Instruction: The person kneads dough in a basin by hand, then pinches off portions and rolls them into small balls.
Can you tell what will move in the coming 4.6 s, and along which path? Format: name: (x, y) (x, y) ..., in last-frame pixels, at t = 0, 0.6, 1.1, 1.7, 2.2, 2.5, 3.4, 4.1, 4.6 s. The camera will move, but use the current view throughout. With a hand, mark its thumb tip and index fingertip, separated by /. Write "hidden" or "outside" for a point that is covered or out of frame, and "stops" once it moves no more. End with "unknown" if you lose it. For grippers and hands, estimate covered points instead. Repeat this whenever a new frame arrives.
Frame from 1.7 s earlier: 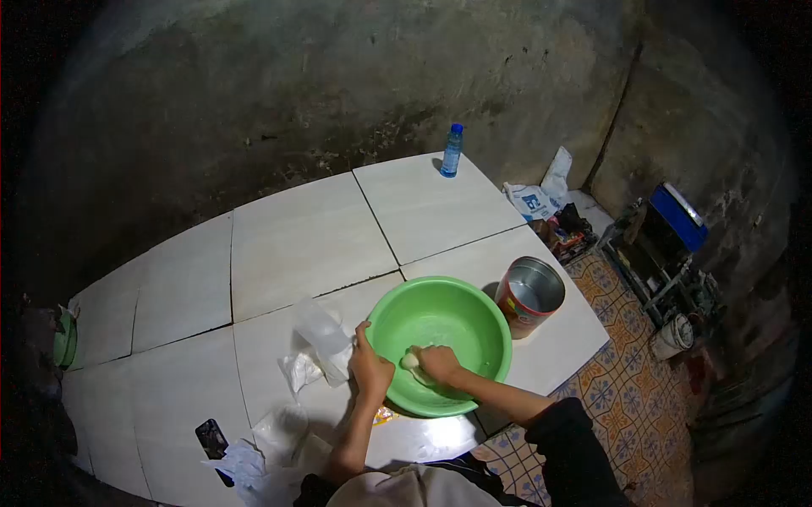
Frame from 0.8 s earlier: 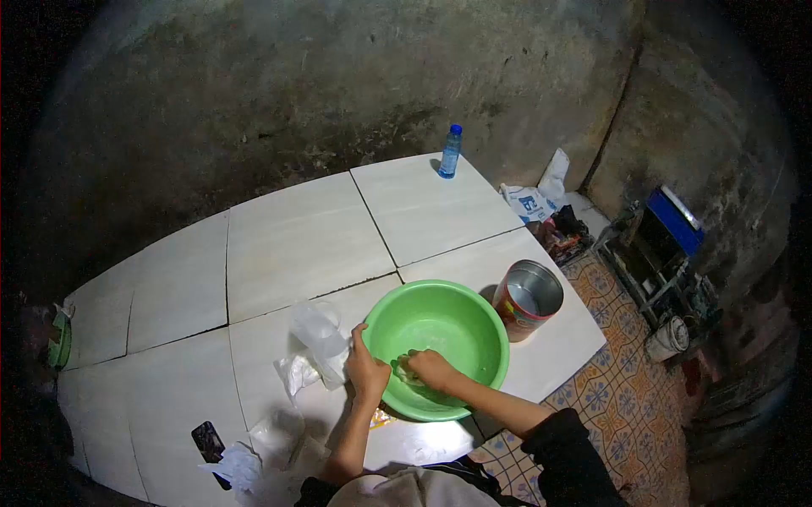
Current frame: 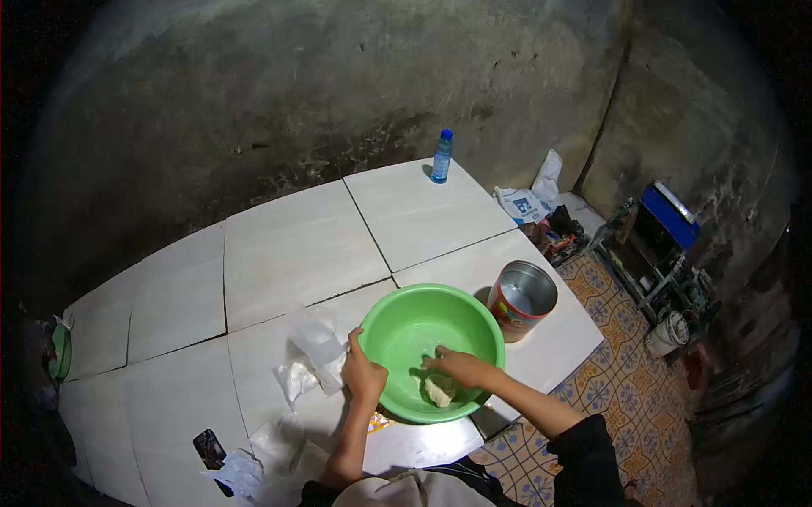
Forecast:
large lump of dough: (439, 390) (409, 373) (414, 384) (425, 373) (430, 371) (430, 372) (440, 377) (434, 369) (432, 384)
left hand: (372, 362)/(360, 329) (374, 361)/(359, 331) (377, 353)/(367, 334) (429, 383)/(424, 364) (417, 379)/(414, 369) (419, 386)/(423, 359) (439, 386)/(434, 373) (435, 379)/(427, 366) (443, 392)/(431, 375)
right hand: (441, 375)/(429, 366) (409, 359)/(417, 349) (438, 379)/(418, 361) (433, 370)/(428, 357) (452, 368)/(449, 362) (455, 366)/(449, 357) (452, 379)/(450, 343) (464, 360)/(460, 355) (469, 376)/(461, 349)

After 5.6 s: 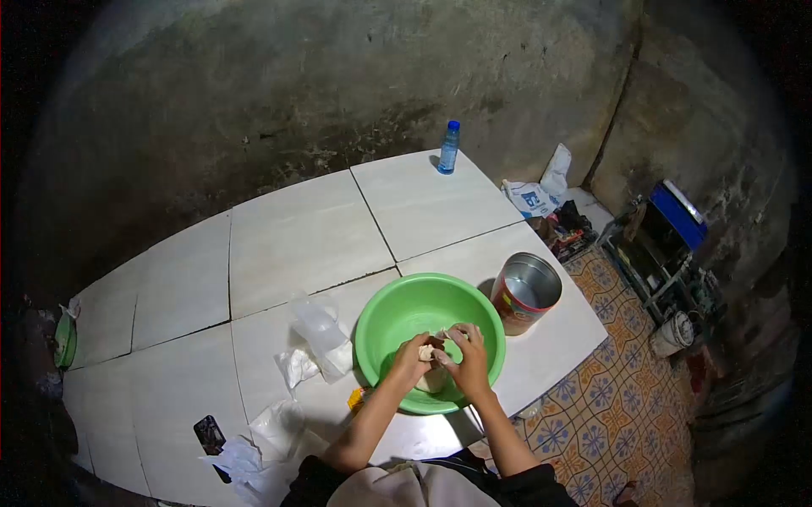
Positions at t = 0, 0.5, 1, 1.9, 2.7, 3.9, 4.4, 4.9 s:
left hand: (423, 327)/(439, 334) (438, 353)/(438, 344) (436, 354)/(437, 345) (439, 361)/(437, 348) (424, 364)/(422, 357) (421, 324)/(444, 328) (405, 325)/(445, 316) (416, 325)/(465, 322)
right hand: (441, 348)/(449, 329) (445, 364)/(443, 338) (452, 356)/(450, 347) (446, 356)/(444, 342) (480, 342)/(481, 330) (446, 369)/(442, 353) (425, 365)/(434, 329) (415, 383)/(416, 336)

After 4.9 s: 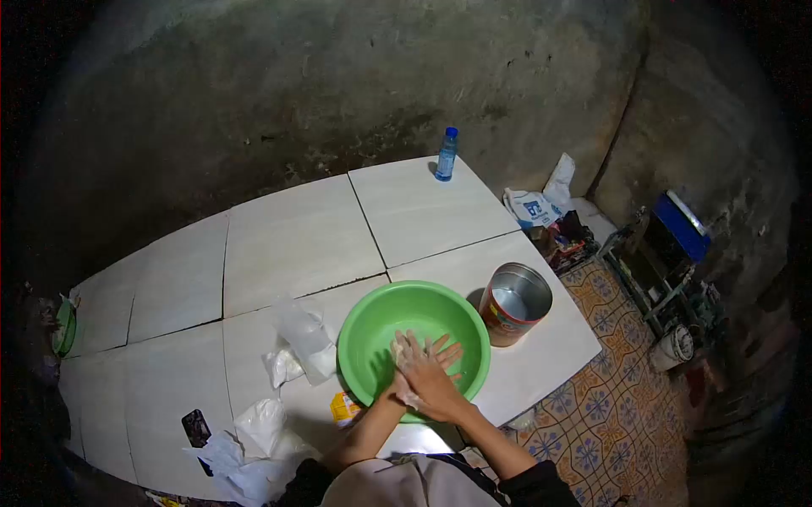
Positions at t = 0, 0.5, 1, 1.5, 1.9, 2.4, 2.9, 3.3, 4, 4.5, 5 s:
left hand: (399, 332)/(449, 331) (383, 325)/(427, 321) (419, 374)/(418, 364) (421, 381)/(421, 368) (418, 338)/(420, 326) (416, 348)/(414, 344) (420, 358)/(421, 348) (417, 355)/(420, 351) (429, 360)/(432, 349) (422, 352)/(426, 346) (431, 353)/(433, 347)
right hand: (392, 391)/(396, 344) (403, 395)/(407, 349) (430, 364)/(433, 334) (433, 361)/(434, 338) (434, 371)/(422, 347) (434, 377)/(420, 352) (433, 377)/(422, 355) (432, 378)/(421, 358) (430, 374)/(425, 355) (438, 356)/(441, 333) (440, 349)/(442, 328)

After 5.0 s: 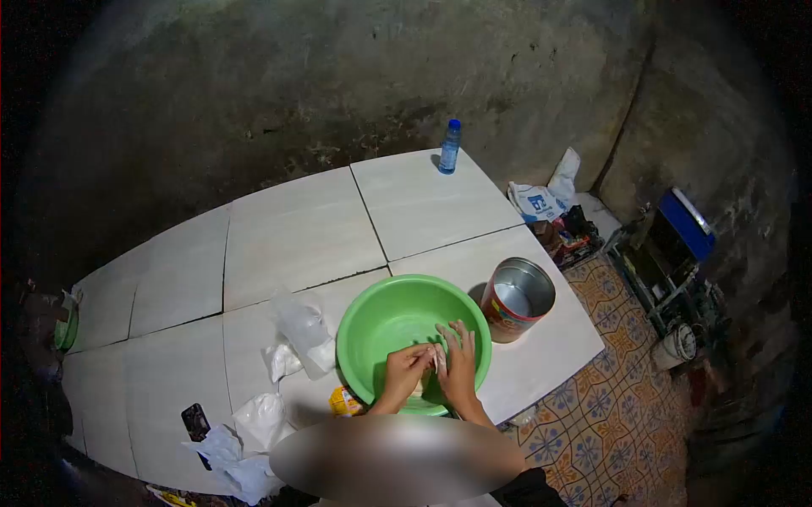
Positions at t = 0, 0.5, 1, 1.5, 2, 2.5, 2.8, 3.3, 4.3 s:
left hand: (430, 349)/(433, 343) (436, 357)/(440, 352) (434, 357)/(438, 351) (418, 352)/(419, 346) (420, 375)/(423, 366) (417, 352)/(412, 340) (408, 350)/(411, 346) (417, 346)/(424, 353) (406, 336)/(429, 340)
right hand: (440, 345)/(442, 324) (446, 339)/(444, 321) (454, 336)/(450, 322) (459, 336)/(454, 323) (463, 341)/(456, 329) (422, 360)/(421, 342) (438, 344)/(436, 337) (429, 357)/(427, 336) (428, 360)/(429, 345)

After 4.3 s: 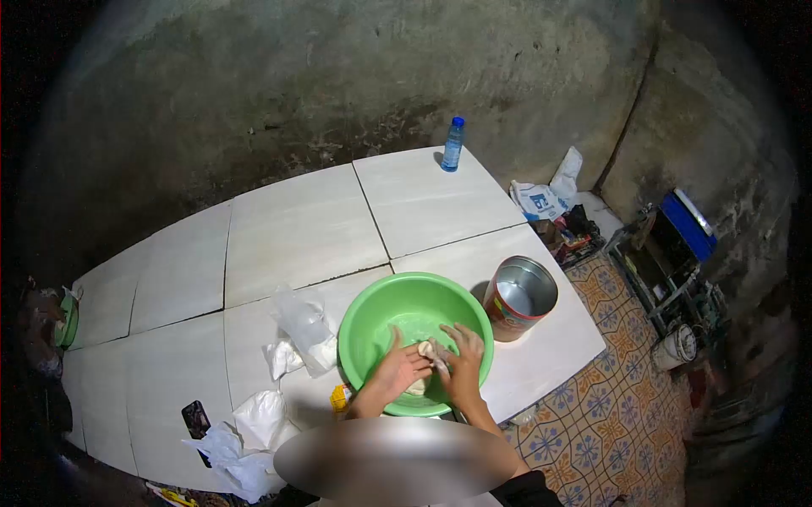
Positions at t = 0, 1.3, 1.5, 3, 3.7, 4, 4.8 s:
small dough ball: (426, 350) (433, 351) (432, 351) (413, 360) (417, 362) (420, 359) (414, 363)
left hand: (408, 334)/(432, 338) (422, 352)/(426, 340) (421, 348)/(428, 342) (409, 324)/(417, 339) (411, 322)/(439, 323) (402, 317)/(439, 325) (371, 319)/(424, 306)
right hand: (430, 358)/(431, 344) (441, 354)/(450, 343) (445, 353)/(449, 346) (422, 366)/(427, 338) (416, 369)/(422, 352) (433, 362)/(432, 345) (412, 380)/(413, 346)

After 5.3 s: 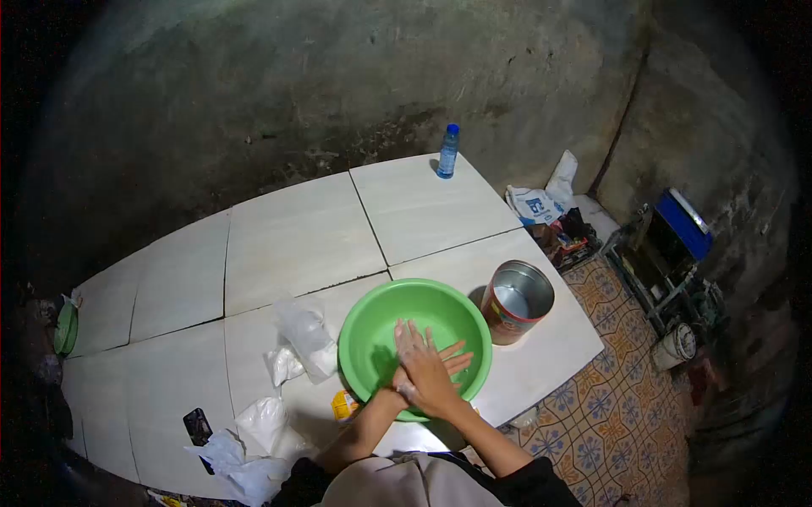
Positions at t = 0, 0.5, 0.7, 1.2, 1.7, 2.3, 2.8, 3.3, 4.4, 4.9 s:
left hand: (389, 340)/(436, 342) (408, 325)/(458, 330) (398, 323)/(450, 329) (414, 332)/(461, 343) (421, 342)/(459, 352) (402, 324)/(451, 325) (401, 326)/(454, 324) (396, 324)/(451, 326) (419, 335)/(467, 345) (418, 339)/(441, 337)
right hand: (387, 382)/(398, 328) (384, 406)/(385, 350) (415, 375)/(430, 329) (420, 363)/(431, 316) (419, 368)/(425, 321) (421, 380)/(424, 341) (396, 402)/(398, 359) (408, 405)/(408, 358) (397, 381)/(404, 332) (456, 346)/(462, 310)

